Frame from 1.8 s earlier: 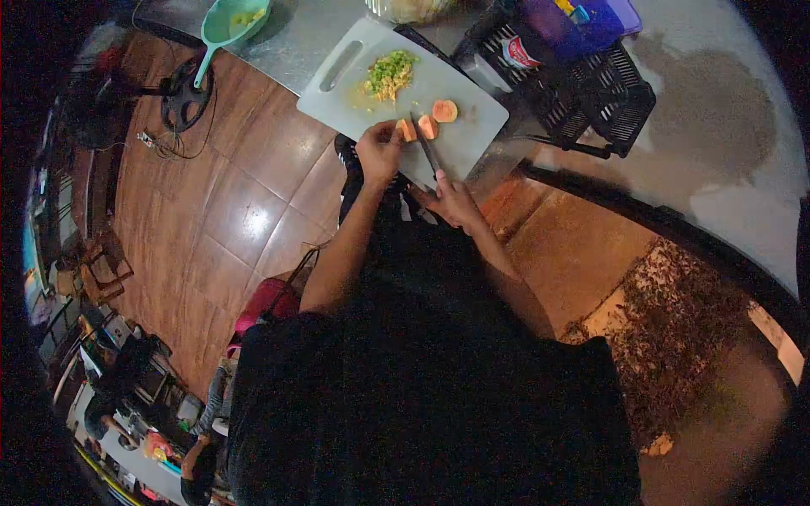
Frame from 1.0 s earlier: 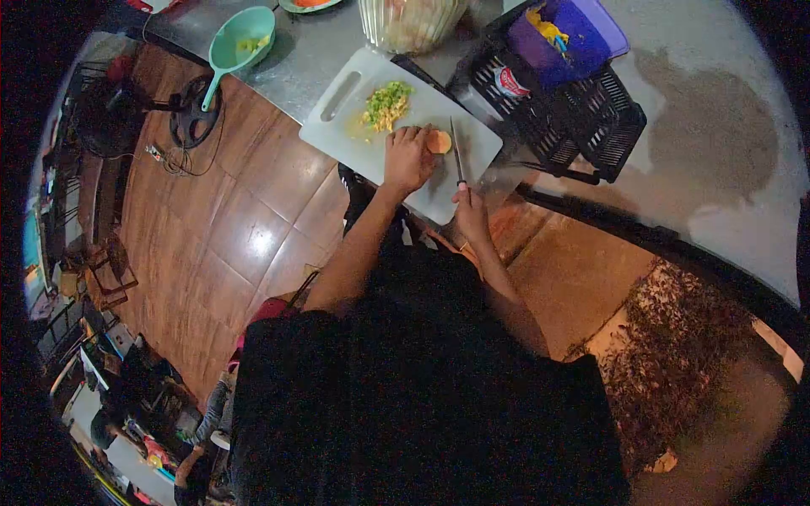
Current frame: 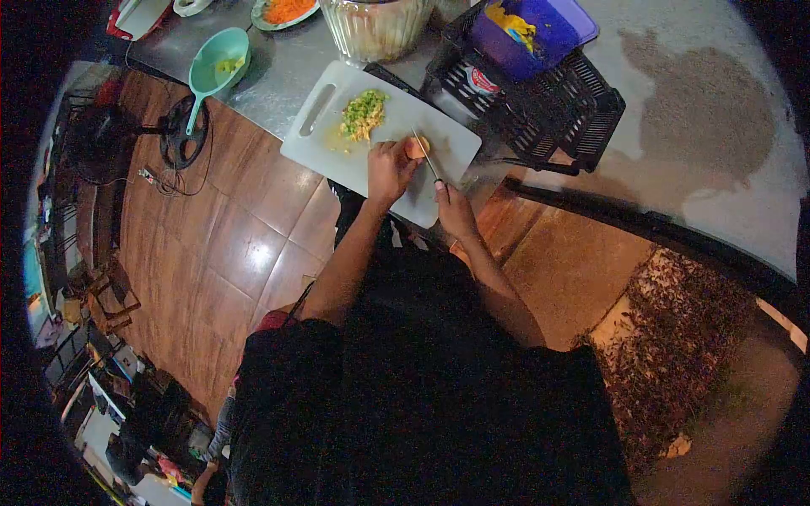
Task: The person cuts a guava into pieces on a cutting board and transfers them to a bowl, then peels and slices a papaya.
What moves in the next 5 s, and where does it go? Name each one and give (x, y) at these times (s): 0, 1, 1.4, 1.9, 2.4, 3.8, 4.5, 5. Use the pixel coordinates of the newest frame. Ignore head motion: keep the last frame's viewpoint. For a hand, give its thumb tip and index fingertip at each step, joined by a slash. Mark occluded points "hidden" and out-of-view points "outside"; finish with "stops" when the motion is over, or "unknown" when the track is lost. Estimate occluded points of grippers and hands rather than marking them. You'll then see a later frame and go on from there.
black-handled kitchen knife: (429, 162) (423, 161) (427, 169) (432, 187) (492, 173) (474, 203) (445, 195) (436, 200)
pink guava wedge: (414, 148) (413, 149) (412, 149) (409, 150) (421, 157) (409, 309) (396, 269) (337, 229)
left hand: (419, 161)/(409, 140) (418, 159)/(409, 142) (415, 161)/(408, 143) (418, 164)/(409, 144) (433, 177)/(417, 141) (430, 331)/(407, 276) (416, 296)/(393, 246) (317, 228)/(348, 214)
right hand: (439, 182)/(440, 196) (434, 182)/(437, 192) (433, 184)/(437, 196) (441, 201)/(437, 225) (475, 209)/(461, 223) (441, 283)/(419, 255) (420, 262)/(407, 249) (434, 241)/(425, 243)

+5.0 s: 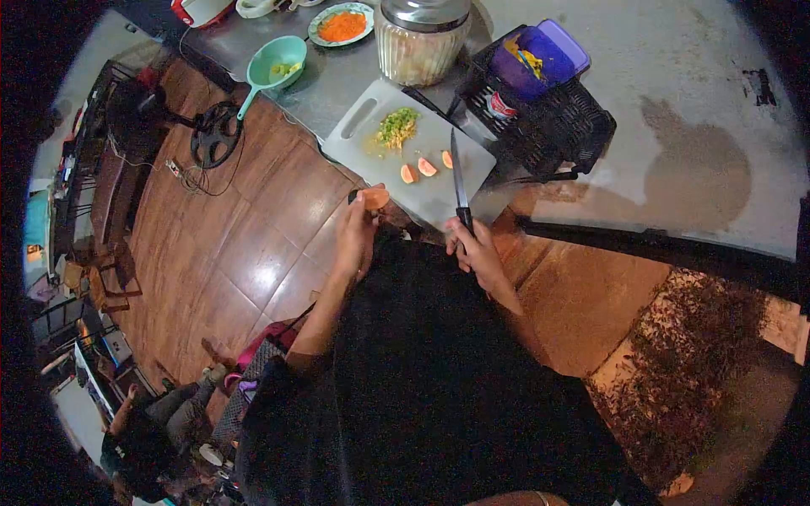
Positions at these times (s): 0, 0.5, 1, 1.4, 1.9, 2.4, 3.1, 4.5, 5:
black-handled kitchen knife: (459, 187) (448, 181) (420, 157) (416, 152) (414, 153) (400, 142) (393, 140) (367, 146) (368, 153)
pink guava wedge: (375, 199) (377, 190) (382, 160) (381, 165) (383, 175) (387, 174) (385, 167) (389, 152) (388, 151)
left hand: (359, 193)/(384, 191) (357, 179)/(392, 177) (341, 153)/(395, 149) (337, 162)/(395, 143) (349, 171)/(412, 148) (351, 166)/(415, 159) (354, 157)/(407, 154) (364, 148)/(407, 125) (367, 151)/(403, 131)
right hand: (456, 220)/(447, 227) (452, 214)/(445, 220) (442, 211)/(441, 199) (437, 214)/(439, 192) (431, 218)/(440, 188) (422, 212)/(432, 179) (412, 203)/(415, 194) (415, 204)/(416, 186) (410, 204)/(416, 186)

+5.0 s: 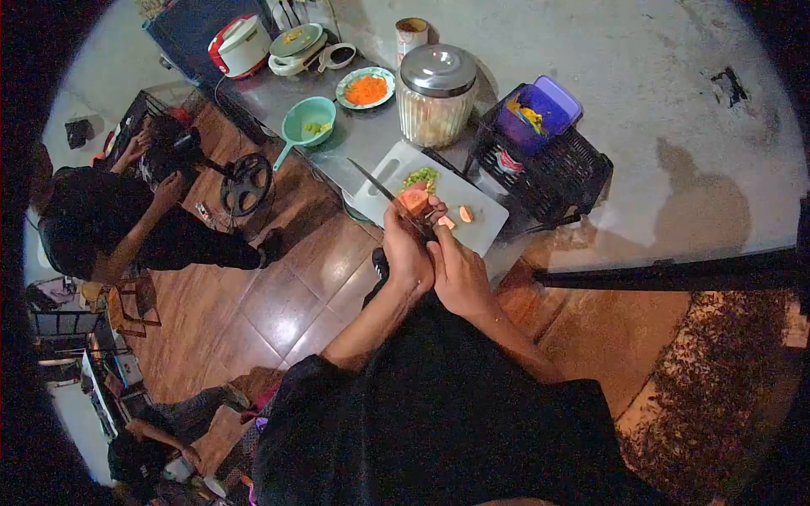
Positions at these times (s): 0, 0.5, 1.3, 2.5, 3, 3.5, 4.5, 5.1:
black-handled kitchen knife: (396, 202) (397, 201) (429, 191) (421, 206) (400, 231) (399, 211) (418, 199) (414, 209)
pink guava wedge: (413, 201) (416, 204) (414, 204) (413, 213) (397, 230) (405, 199) (431, 190) (426, 196)
left hand: (395, 201)/(424, 184) (403, 203)/(426, 194) (389, 195)/(427, 192) (396, 201)/(426, 204) (386, 221)/(407, 222) (393, 188)/(417, 188) (418, 184)/(443, 179) (415, 191)/(433, 180)
right hand: (431, 245)/(436, 230) (433, 241)/(438, 225) (453, 226)/(443, 235) (440, 233)/(430, 252) (415, 248)/(416, 250) (413, 237)/(418, 231) (444, 232)/(449, 225) (437, 240)/(446, 231)

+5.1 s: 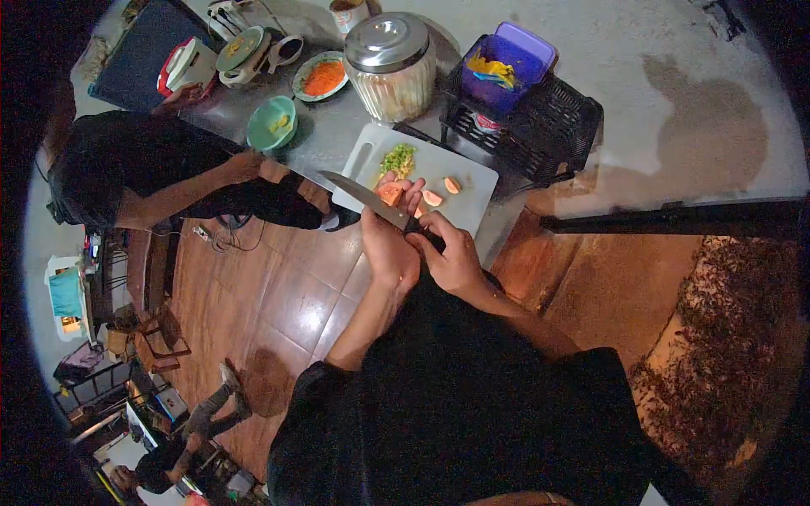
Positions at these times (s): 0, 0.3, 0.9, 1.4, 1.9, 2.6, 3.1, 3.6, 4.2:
black-handled kitchen knife: (382, 209) (382, 207) (379, 187) (395, 166) (383, 177) (390, 189) (385, 194) stops
pink guava wedge: (390, 195) (391, 198) (386, 180) (370, 174) (381, 161) (388, 172) (384, 177) (380, 180) (379, 186)
left hand: (376, 194)/(395, 173) (375, 197)/(395, 178) (371, 180)/(388, 169) (358, 169)/(373, 161) (366, 157)/(387, 144) (375, 170)/(395, 155) (369, 176)/(385, 160) (366, 179)/(384, 161) (368, 187)/(381, 173)
right hand: (414, 237)/(422, 225) (409, 236)/(418, 226) (402, 202)/(409, 196) (411, 179)/(413, 185) (409, 194)/(418, 191) (417, 208)/(425, 204) (412, 216)/(422, 203) (409, 219)/(418, 209) (400, 214)/(412, 208)

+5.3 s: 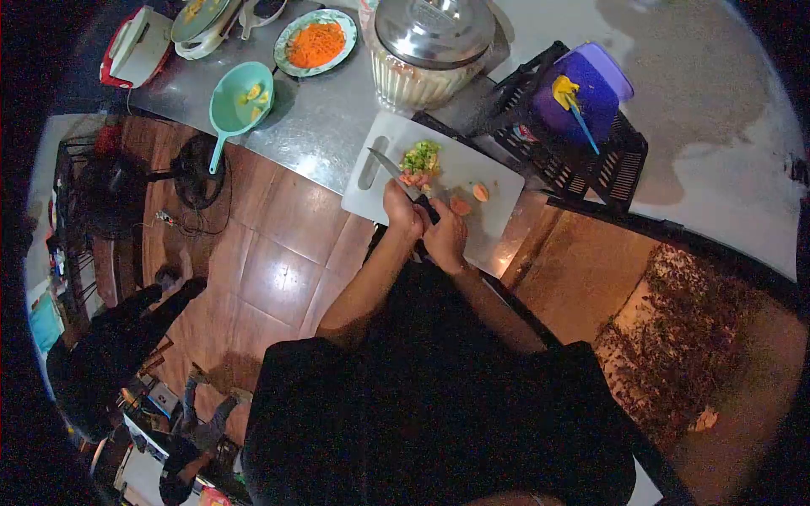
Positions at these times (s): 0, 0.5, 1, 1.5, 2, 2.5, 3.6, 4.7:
black-handled kitchen knife: (408, 185) (413, 186) (432, 177) (447, 196) (474, 185) (493, 219) (501, 261) (499, 290)
pink guava wedge: (409, 180) (408, 186) (414, 184) (393, 189) (416, 198) (474, 247) (495, 297) (492, 336)
left hand: (394, 178)/(408, 173) (396, 177)/(412, 172) (402, 179)/(420, 174) (379, 189)/(396, 177) (397, 194)/(419, 177) (452, 248)/(487, 218) (478, 307)/(503, 266) (469, 351)/(498, 304)
right hand: (420, 211)/(430, 199) (422, 209)/(433, 204) (443, 201)/(444, 206) (457, 195)/(444, 215) (477, 212)/(471, 220) (511, 270)/(517, 247) (518, 304)/(523, 277) (513, 330)/(511, 315)

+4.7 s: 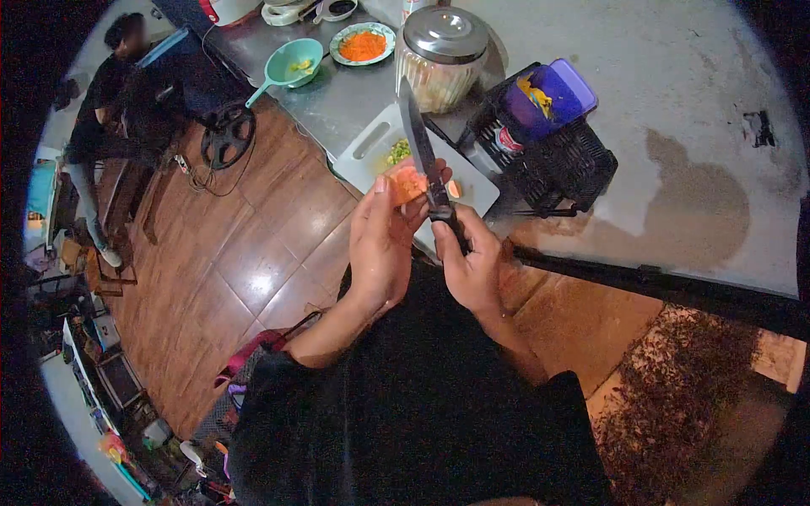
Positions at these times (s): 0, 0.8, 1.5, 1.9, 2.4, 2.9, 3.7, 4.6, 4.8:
black-handled kitchen knife: (428, 171) (425, 169) (461, 163) (427, 163) (425, 157) (416, 154) (426, 166) (435, 174) (435, 173)
pink guava wedge: (406, 183) (411, 186) (405, 185) (375, 193) hidden hidden hidden (400, 164) (399, 165)
left hand: (379, 175)/(419, 158) (392, 176)/(428, 165) (379, 173)/(413, 168) (363, 180)/(372, 180) (404, 187)/(417, 157) (391, 180)/(405, 145) (399, 172)/(413, 145) (398, 146)/(408, 160) (397, 149)/(407, 163)
right hand: (438, 225)/(439, 211) (438, 224)/(437, 210) (457, 202)/(448, 205) (430, 185)/(436, 177) (427, 179)/(432, 178) (421, 182)/(436, 165) (425, 197)/(439, 179) (428, 200)/(436, 194) (428, 199)/(435, 194)

